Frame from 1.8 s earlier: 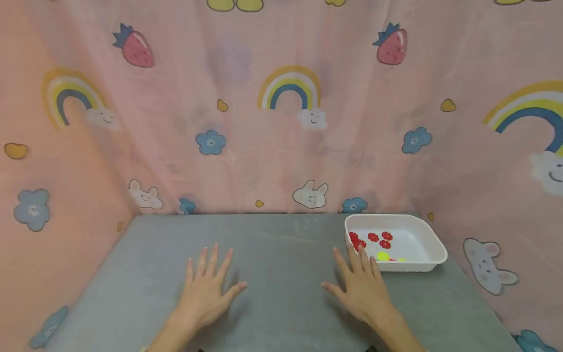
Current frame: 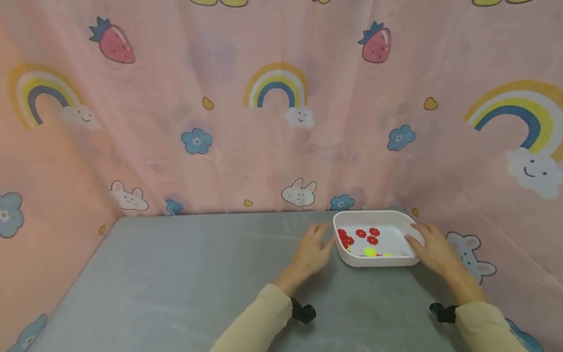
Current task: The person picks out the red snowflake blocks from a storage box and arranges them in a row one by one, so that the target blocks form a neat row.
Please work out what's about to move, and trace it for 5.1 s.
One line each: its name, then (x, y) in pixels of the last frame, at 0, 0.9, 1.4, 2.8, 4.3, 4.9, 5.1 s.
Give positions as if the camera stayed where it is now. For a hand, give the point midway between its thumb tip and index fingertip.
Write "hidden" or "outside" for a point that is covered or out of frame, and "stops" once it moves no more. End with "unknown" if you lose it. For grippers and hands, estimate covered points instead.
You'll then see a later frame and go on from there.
white plastic storage box: (377, 238) (376, 238) (368, 237) (300, 238) (232, 261) (220, 268) (219, 270)
left hand: (341, 229) (353, 239) (339, 236) (270, 237) (200, 263) (188, 272) (186, 273)
right hand: (416, 230) (423, 238) (414, 239) (344, 238) (282, 261) (272, 267) (271, 268)

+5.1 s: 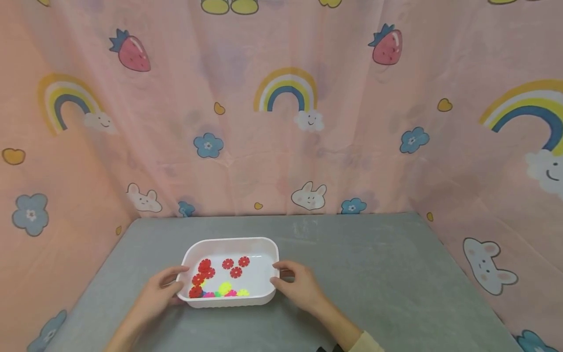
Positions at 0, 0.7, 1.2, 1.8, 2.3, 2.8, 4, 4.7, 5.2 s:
red snowflake block: (244, 261) (244, 261) (244, 261) (244, 261) (244, 261) (244, 261) hidden (226, 264) (223, 274)
right hand: (280, 271) (277, 274) (276, 275) (283, 259) (273, 256) (262, 256) (241, 262) (236, 273) (238, 276)

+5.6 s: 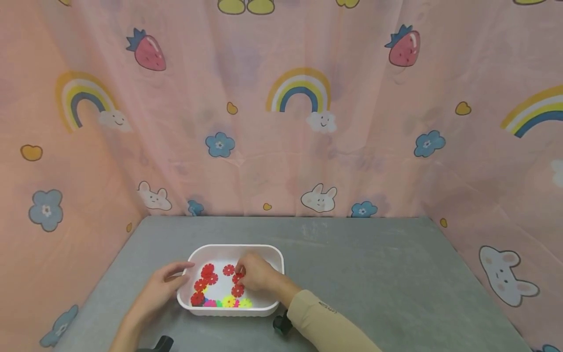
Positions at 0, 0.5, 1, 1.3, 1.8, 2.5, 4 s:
red snowflake block: (238, 279) (237, 282) (234, 281) (235, 275) (245, 269) (277, 253) (294, 251)
right hand: (246, 278) (246, 280) (243, 278) (245, 273) (256, 266) (286, 250) (305, 248)

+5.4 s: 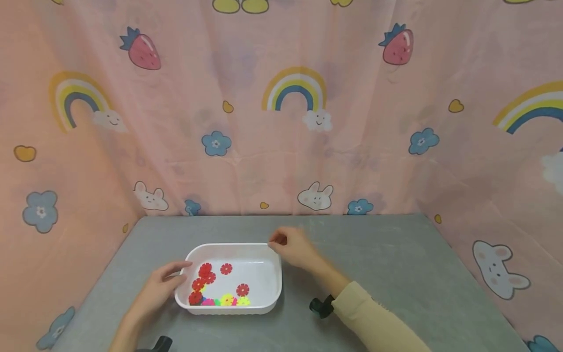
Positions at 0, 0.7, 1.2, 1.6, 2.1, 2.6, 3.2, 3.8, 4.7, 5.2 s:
red snowflake block: (243, 289) (243, 289) (243, 289) (243, 289) (241, 290) (238, 290) (237, 289) (239, 273) (281, 247) (296, 244)
right hand: (278, 243) (260, 263) (251, 274) (248, 280) (248, 286) (246, 286) (246, 288) (249, 271) (289, 244) (305, 241)

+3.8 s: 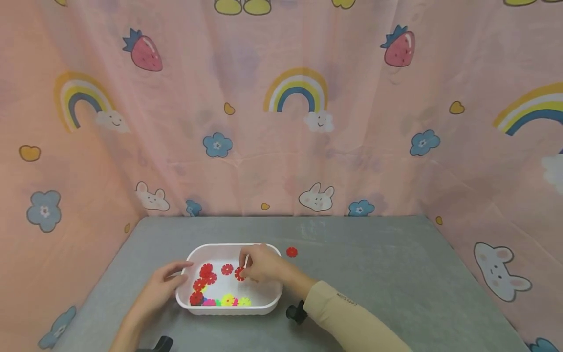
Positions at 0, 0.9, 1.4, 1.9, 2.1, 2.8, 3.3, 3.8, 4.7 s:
red snowflake block: (240, 274) (282, 248) (297, 245) (305, 251) stops
right hand: (250, 272) (290, 245) (306, 242) (313, 247) (312, 247) (312, 246) (304, 240) (292, 239) (266, 253)

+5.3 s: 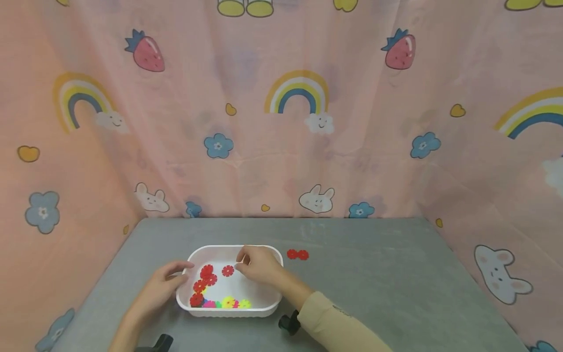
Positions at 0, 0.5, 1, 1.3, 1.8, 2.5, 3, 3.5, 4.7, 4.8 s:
red snowflake block: (228, 271) (228, 271) (228, 271) (227, 272) (231, 284) (232, 283) (246, 270) (273, 265) (317, 250) (317, 251)
right hand: (246, 265) (240, 272) (236, 273) (237, 275) (239, 283) (241, 278) (254, 266) (281, 261) (324, 246) (325, 247)

